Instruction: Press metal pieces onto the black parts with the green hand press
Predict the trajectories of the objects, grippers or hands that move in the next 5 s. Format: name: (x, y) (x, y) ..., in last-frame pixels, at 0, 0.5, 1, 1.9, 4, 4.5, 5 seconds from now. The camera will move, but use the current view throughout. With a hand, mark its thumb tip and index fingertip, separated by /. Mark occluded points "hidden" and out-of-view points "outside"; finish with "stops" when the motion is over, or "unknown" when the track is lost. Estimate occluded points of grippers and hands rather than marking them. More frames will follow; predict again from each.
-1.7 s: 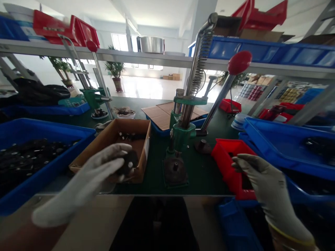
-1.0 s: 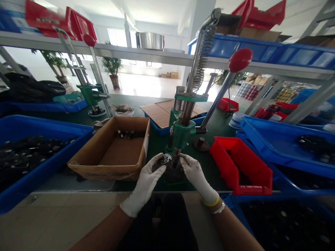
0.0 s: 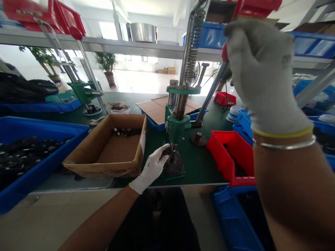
steel press lever with red knob: (216, 82) (229, 119) (207, 155) (232, 131) (217, 81) stops
black part with metal fitting: hidden hidden hidden hidden hidden (123, 126) (111, 143)
left hand: (168, 155)/(169, 145) (168, 156)/(169, 146) (168, 158)/(168, 148) (169, 158)/(168, 147) (120, 131)/(125, 128) (126, 123)/(128, 124) (114, 141)/(114, 136)
right hand: (235, 40)/(221, 44) (278, 71)/(254, 114) (211, 191)/(209, 202) (263, 133)/(272, 115) unknown

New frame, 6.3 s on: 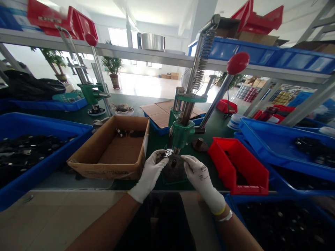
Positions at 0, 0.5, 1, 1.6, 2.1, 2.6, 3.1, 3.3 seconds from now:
steel press lever with red knob: (223, 90) (223, 90) (230, 108) (214, 158) (208, 160) (233, 149) (221, 92) (221, 92)
black part with metal fitting: (165, 154) (169, 156) (169, 156) (170, 158) (169, 159) (169, 159) (166, 164) (164, 179)
left hand: (170, 158)/(166, 152) (169, 160)/(170, 153) (168, 159)/(170, 152) (168, 161)/(170, 154) (168, 162)/(170, 155) (169, 162)/(169, 155) (164, 164)/(161, 159) (163, 180)/(163, 176)
right hand: (185, 162)/(179, 158) (232, 118)/(231, 104) (250, 67)/(247, 90) (229, 195)/(223, 204) (216, 194)/(214, 209) (260, 172)/(260, 162) (184, 150)/(188, 145) (169, 178)/(168, 174)

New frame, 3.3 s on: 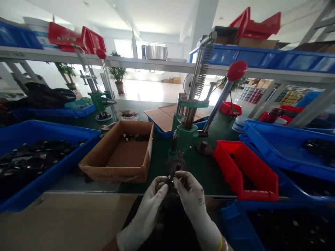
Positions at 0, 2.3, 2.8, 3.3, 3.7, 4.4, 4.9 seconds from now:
black part with metal fitting: hidden hidden hidden hidden (159, 194) (167, 177) (170, 165)
left hand: (168, 183)/(168, 180) (142, 140)/(141, 137) unknown
right hand: (174, 181)/(173, 177) (237, 167)/(233, 165) (254, 161)/(249, 159) (186, 166)/(183, 164) (181, 162)/(178, 161) (186, 168)/(180, 162) (186, 171)/(183, 165)

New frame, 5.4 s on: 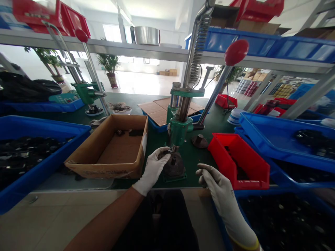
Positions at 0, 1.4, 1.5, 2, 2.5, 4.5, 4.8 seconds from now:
steel press lever with red knob: (221, 82) (224, 147) (212, 157) (208, 155) hidden (213, 94) (213, 94)
black part with metal fitting: (167, 153) (169, 155) (169, 156) (169, 157) (169, 156) (138, 229) (140, 228)
left hand: (172, 155)/(170, 150) (169, 158)/(171, 154) (169, 159)/(171, 154) (170, 159)/(171, 155) (171, 159)/(171, 153) (130, 220)/(137, 209) (128, 222)/(134, 206)
right hand: (202, 171)/(197, 166) (248, 167)/(242, 186) (224, 191)/(221, 200) (213, 190)/(212, 206) unknown

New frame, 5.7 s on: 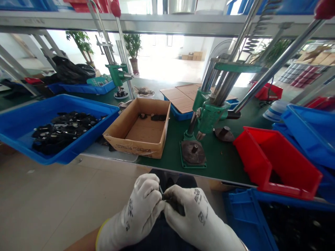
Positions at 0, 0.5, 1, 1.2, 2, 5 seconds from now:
black part with metal fitting: (169, 199) (170, 203) (164, 204) (164, 202) (164, 201) hidden
left hand: (157, 197)/(159, 206) (158, 201)/(161, 210) (157, 198)/(163, 189) (153, 199)/(161, 186) (154, 200)/(160, 183) (140, 118)/(148, 115)
right hand: (168, 206)/(164, 205) (172, 209)/(166, 206) (170, 211)/(163, 209) (170, 208)/(163, 206) (166, 200)/(164, 196) unknown

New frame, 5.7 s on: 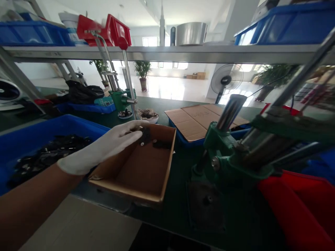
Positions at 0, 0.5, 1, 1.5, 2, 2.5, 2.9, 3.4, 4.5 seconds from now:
steel press lever with red knob: (311, 151) (311, 151) (311, 151) (311, 151) (311, 151) (311, 151) outside hidden hidden
black part with metal fitting: (143, 135) outside (197, 227) (205, 203) (208, 199) (211, 200) (210, 200) (210, 201) (209, 202)
left hand: (143, 130)/(151, 124) outside/(186, 224) (197, 226)/(191, 194) (205, 203)/(199, 180) (207, 199)/(201, 177) (204, 198)/(206, 181) (204, 198)/(205, 181) (203, 200)/(204, 182) (205, 201)/(203, 181)

